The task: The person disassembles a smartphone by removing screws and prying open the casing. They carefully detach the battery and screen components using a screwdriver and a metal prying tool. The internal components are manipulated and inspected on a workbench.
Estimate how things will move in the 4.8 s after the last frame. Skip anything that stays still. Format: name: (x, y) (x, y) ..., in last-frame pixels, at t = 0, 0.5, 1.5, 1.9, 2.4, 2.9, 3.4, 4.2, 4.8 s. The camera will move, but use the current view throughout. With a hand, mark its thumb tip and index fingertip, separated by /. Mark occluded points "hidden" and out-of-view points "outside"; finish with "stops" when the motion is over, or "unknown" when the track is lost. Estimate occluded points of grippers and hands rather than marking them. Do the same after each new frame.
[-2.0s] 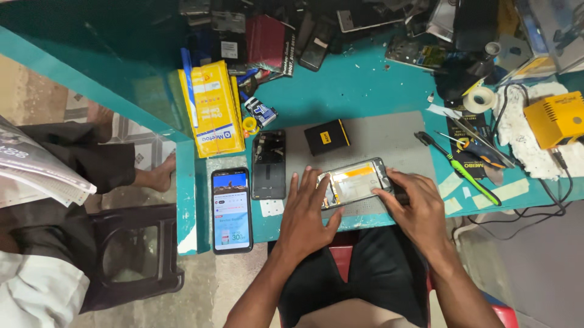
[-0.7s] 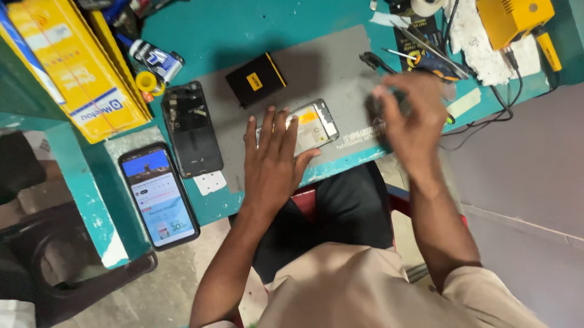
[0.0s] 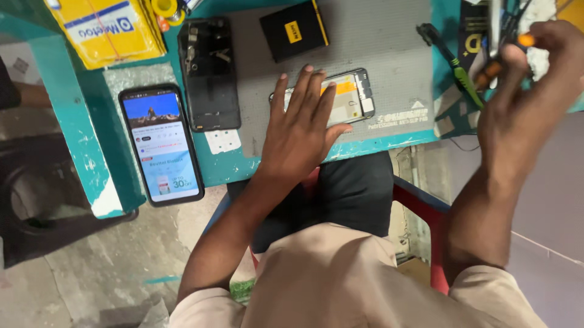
blue and orange screwdriver: (497, 66) (436, 73) (414, 40) (401, 44) (398, 45) (383, 50) (378, 53) (382, 42) (448, 32)
right hand: (504, 66)/(522, 43) (423, 81)/(474, 48) (398, 52)/(480, 24) (382, 58)/(457, 29) (381, 57)/(452, 28) (361, 71)/(433, 40) (380, 57)/(417, 40) (374, 67)/(435, 10) (418, 59)/(480, 20)

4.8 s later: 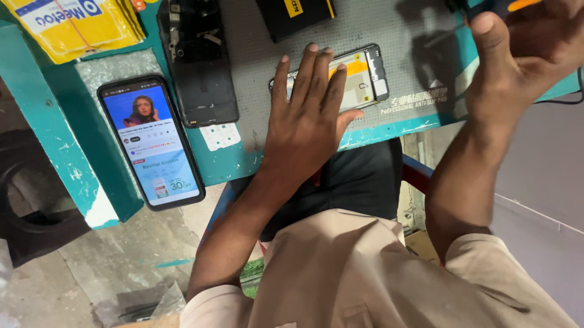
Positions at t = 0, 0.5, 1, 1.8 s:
blue and orange screwdriver: (506, 6) (518, 32) (565, 37) (565, 37)
right hand: (450, 36)/outside (447, 24)/(476, 11) (503, 133)/(490, 137) (475, 76)/(485, 58)

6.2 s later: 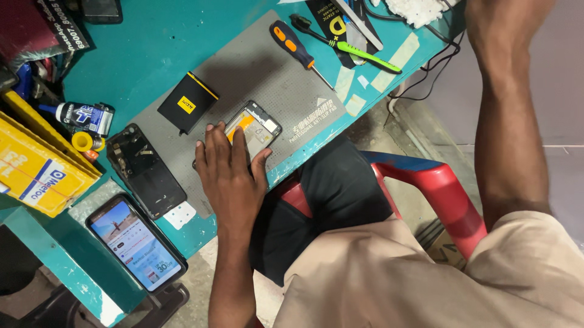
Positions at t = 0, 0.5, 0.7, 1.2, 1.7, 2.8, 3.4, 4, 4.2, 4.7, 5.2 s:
yellow-handled soldering iron: hidden hidden hidden (545, 10) hidden (384, 85) (361, 87) (357, 89) (357, 88) (349, 90) (330, 98)
left hand: (268, 150)/(236, 131) (268, 149)/(235, 131) (268, 149)/(236, 131) (270, 146)/(238, 129) (273, 167)/(250, 138) (286, 162)/(259, 140) stops

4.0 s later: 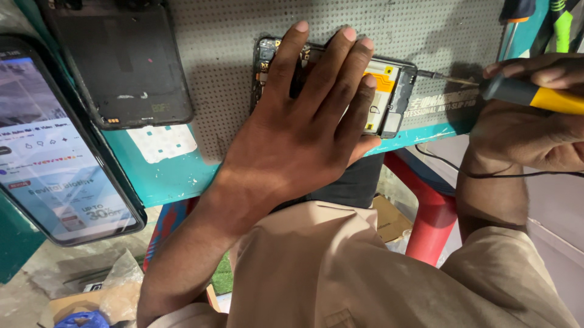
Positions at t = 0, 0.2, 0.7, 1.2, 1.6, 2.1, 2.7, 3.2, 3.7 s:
opened smartphone with exposed battery: (334, 88) (334, 87) (333, 86) (332, 87) (333, 87) (334, 87) (335, 91) (336, 95) (320, 100)
yellow-handled soldering iron: (522, 93) (524, 91) (524, 90) (518, 94) (516, 95) (519, 94) (518, 95) (553, 100) (502, 206)
right hand: outside/(550, 79) outside/(550, 78) (583, 132)/(543, 77) (580, 142)/(537, 79) (512, 127)/(537, 80) (523, 113)/(549, 62) (522, 126)/(539, 80) (535, 136)/(568, 105) (463, 200)/(503, 246)

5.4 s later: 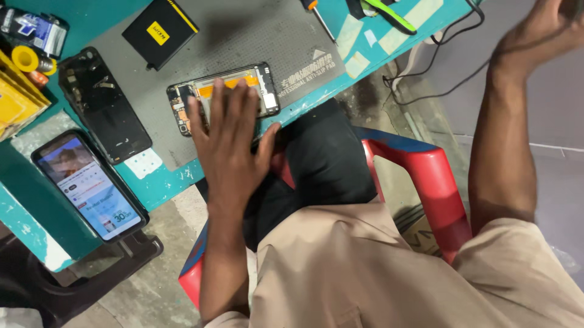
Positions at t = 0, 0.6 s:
left hand: (274, 125)/(252, 94) (269, 107)/(228, 75)
right hand: outside (343, 127)/(335, 120)

